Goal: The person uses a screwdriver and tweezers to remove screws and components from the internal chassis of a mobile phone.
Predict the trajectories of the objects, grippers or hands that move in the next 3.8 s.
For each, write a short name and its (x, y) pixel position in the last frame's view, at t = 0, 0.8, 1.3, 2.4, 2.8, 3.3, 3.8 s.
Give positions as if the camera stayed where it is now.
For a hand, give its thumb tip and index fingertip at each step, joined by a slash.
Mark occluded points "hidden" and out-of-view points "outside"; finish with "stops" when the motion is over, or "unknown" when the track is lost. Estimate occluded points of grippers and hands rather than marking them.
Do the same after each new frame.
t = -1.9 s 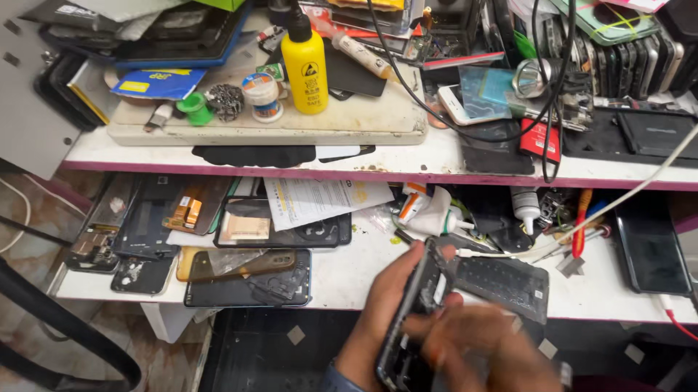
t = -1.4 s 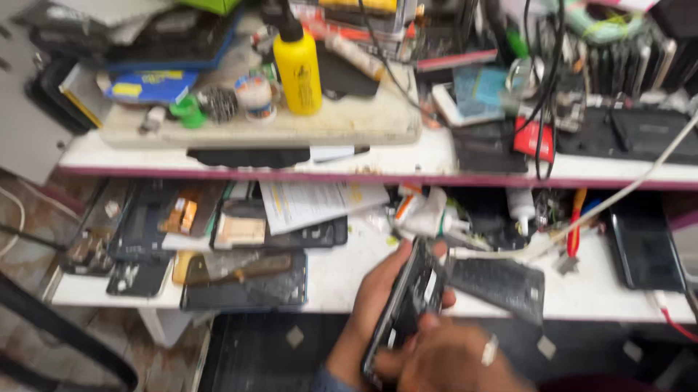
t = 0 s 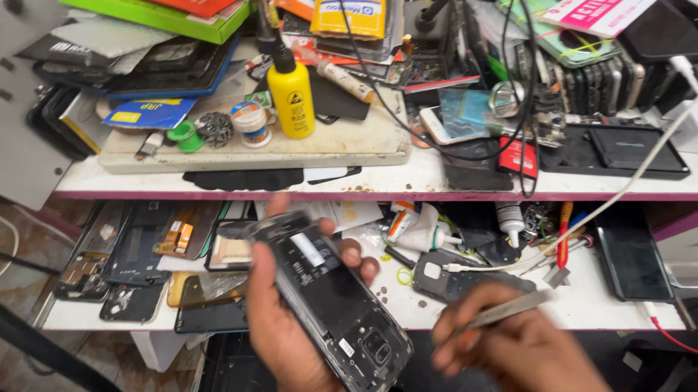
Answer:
black phone with exposed chassis: (330, 302) (494, 281) (495, 344) (460, 329) (464, 333) (447, 333) (452, 339)
metal tweezers: (493, 316) (633, 262) (572, 279) (533, 295) (528, 296) (513, 317) (517, 277)
left hand: (251, 254)/(283, 198) (321, 277)/(436, 257) (414, 278)/(486, 300) (380, 267)/(456, 262) (393, 268)/(459, 263) (392, 275)/(436, 271) (396, 276)/(449, 278)
right hand: (466, 348)/(458, 330) (594, 252)/(559, 243) (531, 282)/(508, 285) (480, 282)/(480, 266) (479, 285)/(476, 273) (470, 294)/(468, 279) (483, 281)/(477, 274)

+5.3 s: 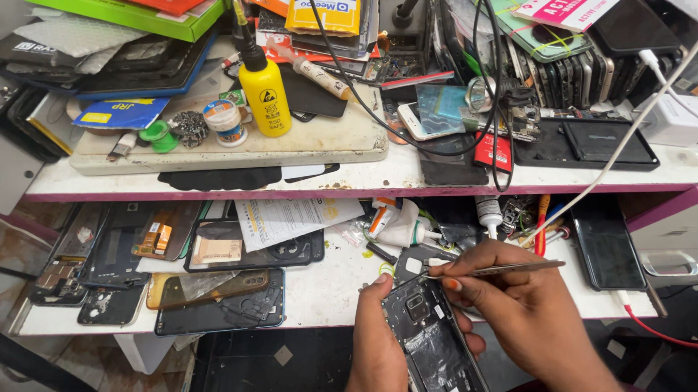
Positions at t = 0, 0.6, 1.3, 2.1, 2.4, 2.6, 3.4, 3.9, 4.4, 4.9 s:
black phone with exposed chassis: (433, 343) (428, 342) (434, 335) (435, 344) (439, 344) (442, 343) (438, 345) (425, 331) (419, 330) (416, 320)
metal tweezers: (496, 270) (472, 278) (478, 273) (468, 271) (469, 269) (472, 266) (472, 275) (476, 284) (470, 288) (463, 295)
left hand: (383, 278)/(449, 290) (375, 275)/(408, 270) (381, 276)/(405, 274) (384, 278)/(406, 276) (390, 279)/(407, 280) (390, 276)/(413, 289) (385, 272)/(415, 282) (379, 269)/(431, 253) (358, 264)/(436, 258) (372, 271)/(426, 267)
right hand: (459, 283)/(453, 277) (435, 286)/(429, 279) (432, 281)/(431, 276) (423, 286)/(423, 279) (426, 286)/(428, 278) (428, 283)/(432, 274) (428, 287)/(425, 280) (427, 291)/(423, 280) stops

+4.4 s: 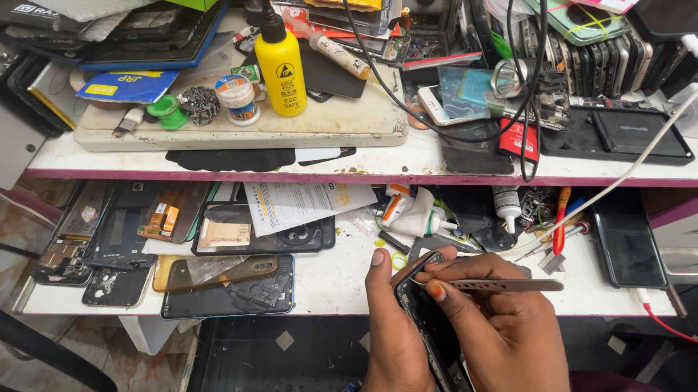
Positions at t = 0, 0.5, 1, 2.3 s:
black phone with exposed chassis: (435, 327) (430, 316) (426, 313) (438, 326)
left hand: (372, 255)/(455, 252) (386, 262)/(442, 260) (390, 263)/(439, 257) (379, 255)/(427, 249)

